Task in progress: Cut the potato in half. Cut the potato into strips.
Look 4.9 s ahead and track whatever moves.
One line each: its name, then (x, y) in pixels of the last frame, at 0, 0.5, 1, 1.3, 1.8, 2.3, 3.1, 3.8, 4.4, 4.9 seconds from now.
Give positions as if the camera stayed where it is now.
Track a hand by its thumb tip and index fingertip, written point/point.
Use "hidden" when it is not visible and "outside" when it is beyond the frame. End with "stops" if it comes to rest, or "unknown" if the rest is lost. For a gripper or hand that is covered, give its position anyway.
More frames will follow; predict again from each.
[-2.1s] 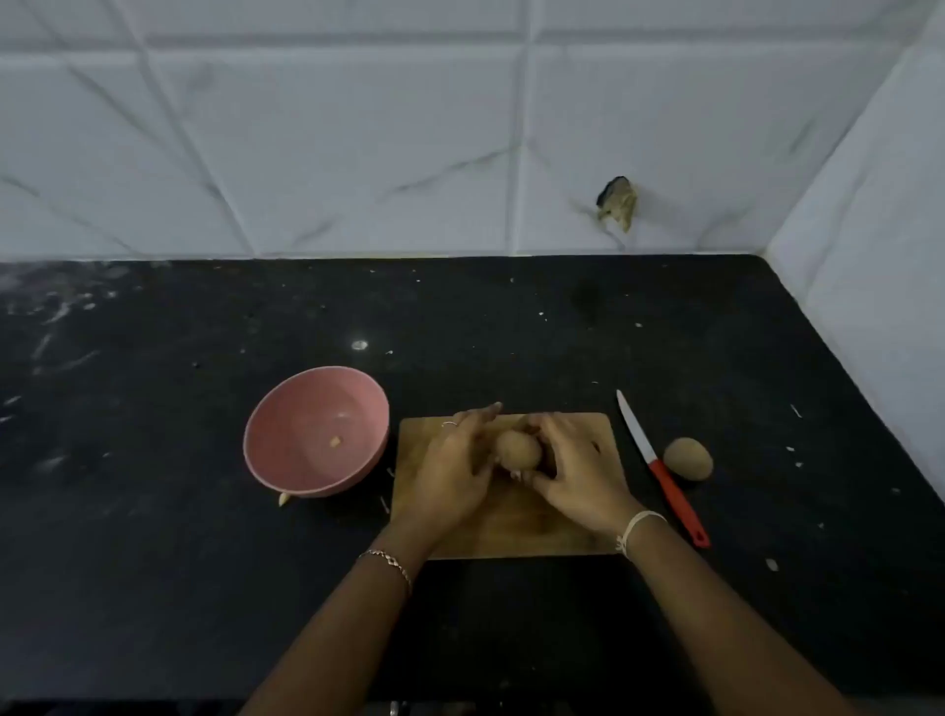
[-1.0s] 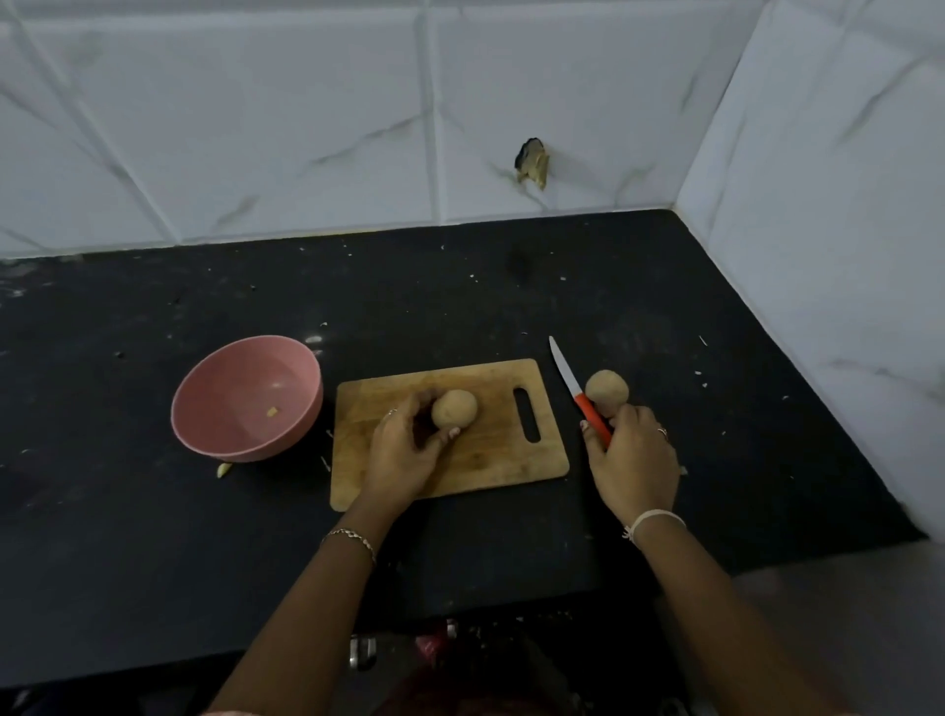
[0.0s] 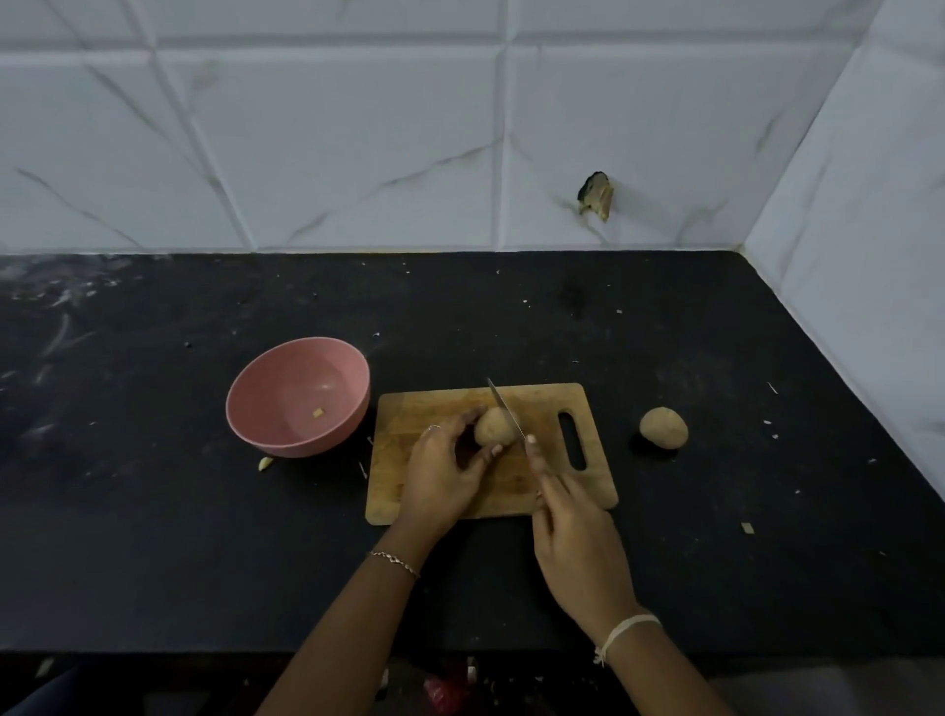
red-handled knife: (523, 435) (509, 458) (513, 485) (507, 490) (498, 472) (492, 469) (488, 485) (531, 501) (557, 482) (558, 478)
brown potato: (496, 428) (495, 429) (492, 432) (490, 431) (491, 434) (492, 432) (482, 430) (454, 414) (429, 417) (409, 420)
left hand: (498, 446)/(480, 402) (497, 442)/(483, 400) (501, 441)/(486, 402) (501, 439)/(483, 404) (502, 443)/(486, 408) (498, 437)/(484, 404) (493, 435)/(477, 400) (464, 415)/(447, 372) (468, 423)/(457, 369) (524, 450)/(524, 400)
right hand: (530, 498)/(529, 429) (521, 506)/(533, 449) (528, 506)/(524, 466) (527, 511)/(517, 491) (521, 501)/(497, 454) (515, 502)/(487, 450) (515, 525)/(491, 484) (549, 507)/(547, 493) (567, 484)/(564, 480) (575, 483)/(571, 480)

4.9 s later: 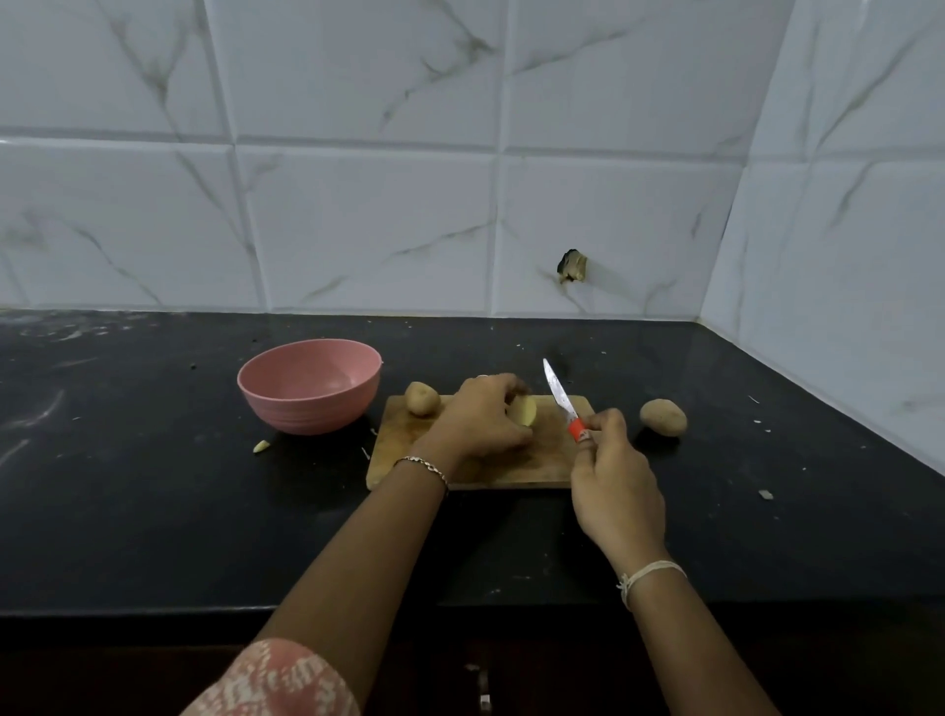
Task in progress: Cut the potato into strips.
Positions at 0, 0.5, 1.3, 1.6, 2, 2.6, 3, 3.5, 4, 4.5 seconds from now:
red-handled knife: (571, 418) (544, 428) (538, 432) (525, 419) (525, 419) (527, 422) (524, 425) (529, 434) (514, 410) (514, 409)
left hand: (532, 430)/(528, 387) (515, 436)/(505, 398) (521, 431)/(502, 398) (519, 427)/(499, 400) (518, 428)/(502, 400) (514, 428)/(497, 398) (515, 431)/(500, 404) (517, 426)/(501, 396) (512, 423)/(502, 395) (509, 423)/(503, 394)
right hand: (587, 432)/(583, 428) (556, 442)/(550, 421) (544, 455)/(539, 437) (536, 454)/(524, 421) (537, 457)/(522, 415) (545, 446)/(533, 431) (539, 455)/(522, 410) (544, 460)/(538, 432) (528, 449)/(514, 406) (530, 447)/(512, 407)

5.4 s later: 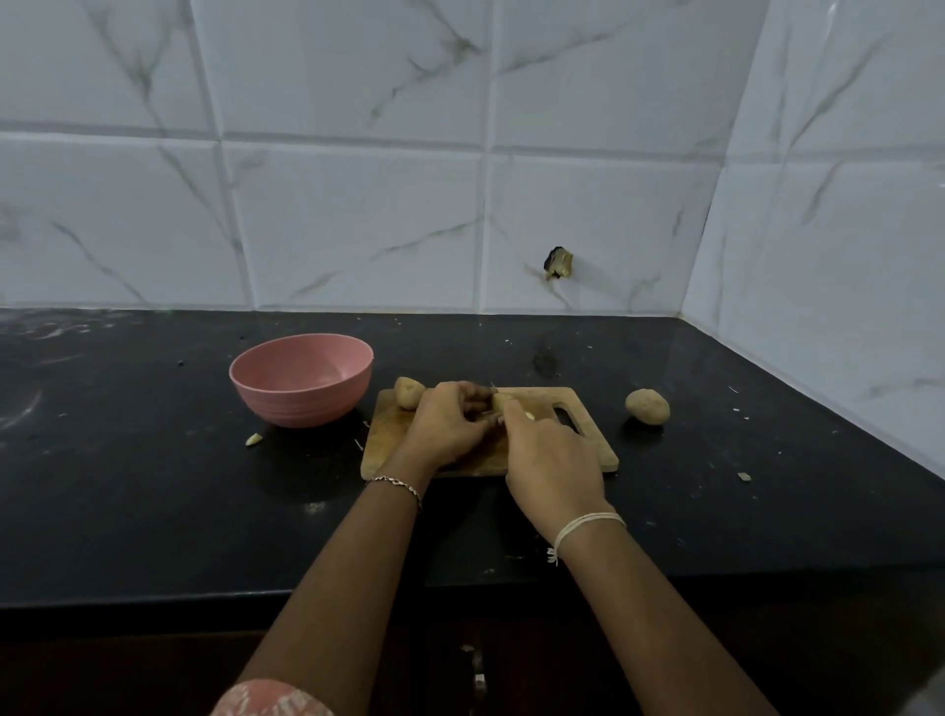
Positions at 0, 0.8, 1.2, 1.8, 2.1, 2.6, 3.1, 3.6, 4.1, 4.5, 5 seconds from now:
red-handled knife: (499, 406) (540, 420) (519, 418) (507, 404) (508, 401) (506, 399) (505, 400) (508, 402) (505, 401) stops
right hand: (522, 434)/(502, 392) (555, 443)/(545, 412) (525, 446)/(525, 414) (517, 434)/(507, 409) (517, 434)/(507, 406) (516, 430)/(504, 405) (515, 432)/(504, 411) (519, 434)/(506, 412) (516, 436)/(501, 412) (511, 437)/(499, 414) (516, 434)/(499, 402)

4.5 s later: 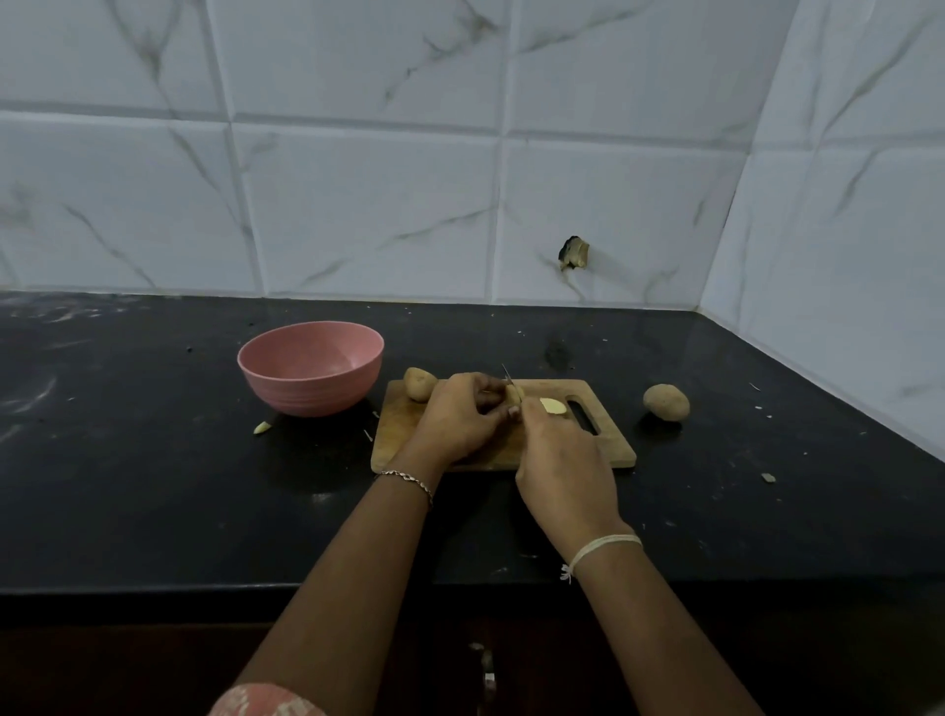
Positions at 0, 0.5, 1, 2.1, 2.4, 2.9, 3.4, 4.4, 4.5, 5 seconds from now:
red-handled knife: (517, 393) (512, 393) hidden (572, 420) (566, 399) (583, 400) stops
potato half: (512, 396) (512, 396) (512, 394) (504, 404) (489, 411) (485, 406) (470, 409) (440, 417) stops
small potato end slice: (552, 406) (552, 406) (552, 406) (552, 406) (552, 406) (552, 406) (552, 406) (554, 407) (551, 406) (475, 399)
round potato slice: hidden hidden hidden (538, 413) (538, 413) (538, 413) (539, 413) (459, 410) stops
left hand: (512, 408)/(503, 381) (512, 407)/(501, 381) (513, 402)/(502, 380) (512, 419)/(497, 382) (496, 423)/(480, 392) (499, 419)/(483, 385) (552, 424)/(543, 384) (567, 409)/(551, 384) (565, 407)/(548, 387) (488, 399)/(481, 374)
right hand: (526, 431)/(513, 407) (531, 429)/(514, 395) (529, 424)/(510, 393) (576, 430)/(572, 420) (571, 411)/(567, 412) (587, 407)/(587, 407) stops

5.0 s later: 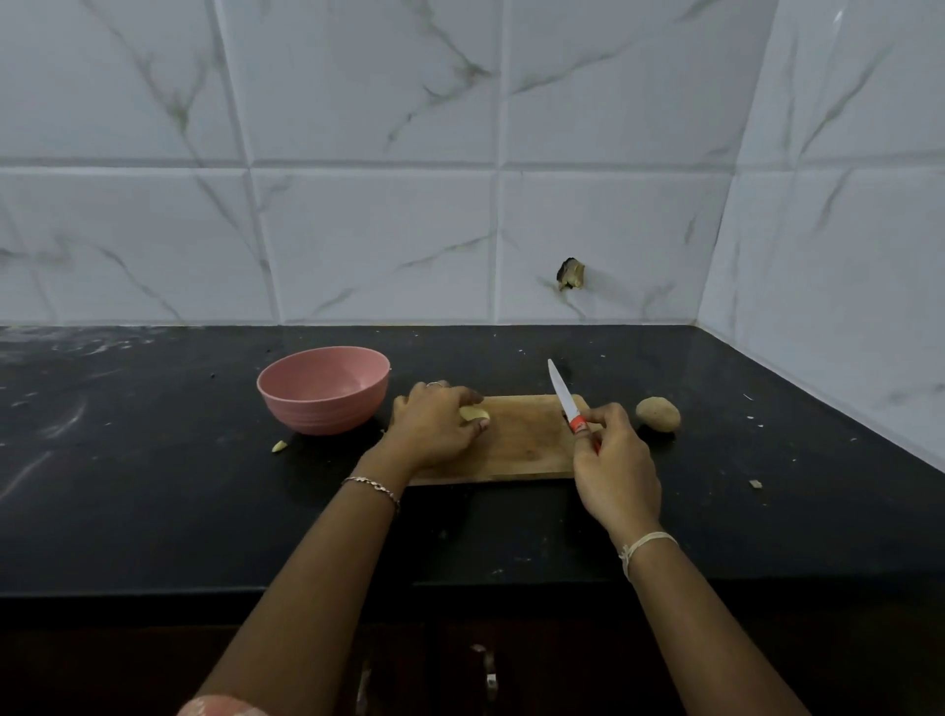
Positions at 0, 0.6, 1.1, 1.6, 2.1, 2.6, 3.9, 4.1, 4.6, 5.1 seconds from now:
red-handled knife: (574, 416) (573, 419) (572, 418) (570, 418) (569, 420) (569, 424) (554, 448) (552, 446) (547, 446) (535, 438)
small potato end slice: (474, 415) (453, 414) (447, 414) (446, 408) (474, 413) (533, 426) (522, 428) stops
left hand: (487, 414)/(481, 391) (459, 433)/(462, 402) (455, 432)/(453, 403) (442, 407)/(442, 393) (489, 419)/(489, 409) (532, 412)/(533, 391) (521, 423)/(510, 414) stops
right hand: (583, 422)/(582, 420) (581, 423)/(581, 421) (580, 423)/(579, 421) (577, 422)/(577, 419) (576, 427)/(578, 424) (572, 435)/(575, 425) (550, 451)/(552, 444) (550, 453)/(549, 445) (550, 457)/(547, 455) (544, 461)/(535, 455)

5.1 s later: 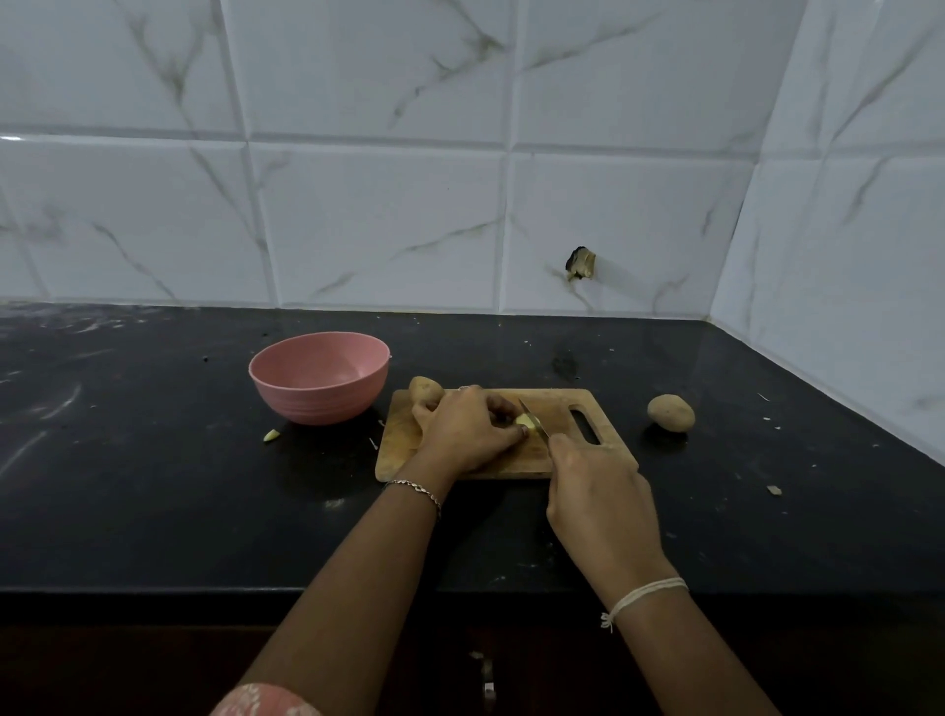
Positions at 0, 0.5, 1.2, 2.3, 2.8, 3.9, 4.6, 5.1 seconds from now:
red-handled knife: (542, 435) (530, 420) (565, 436) hidden (532, 437) (594, 427) (586, 443) (579, 452)
small potato end slice: (526, 422) (524, 422) (525, 424) (520, 419) (524, 423) (544, 431) stops
left hand: (526, 417)/(516, 406) (530, 415)/(515, 411) (527, 421)/(514, 413) (520, 415)/(513, 420) (522, 416)/(511, 418) (537, 419)/(509, 413) (543, 422)/(538, 412) (542, 418)/(539, 415)
right hand: (551, 460)/(542, 453) (546, 446)/(530, 418) (573, 452)/(565, 429) (532, 451)/(521, 430) (552, 461)/(533, 431) (597, 432)/(595, 431) (589, 458)/(585, 439) (576, 467)/(574, 455)

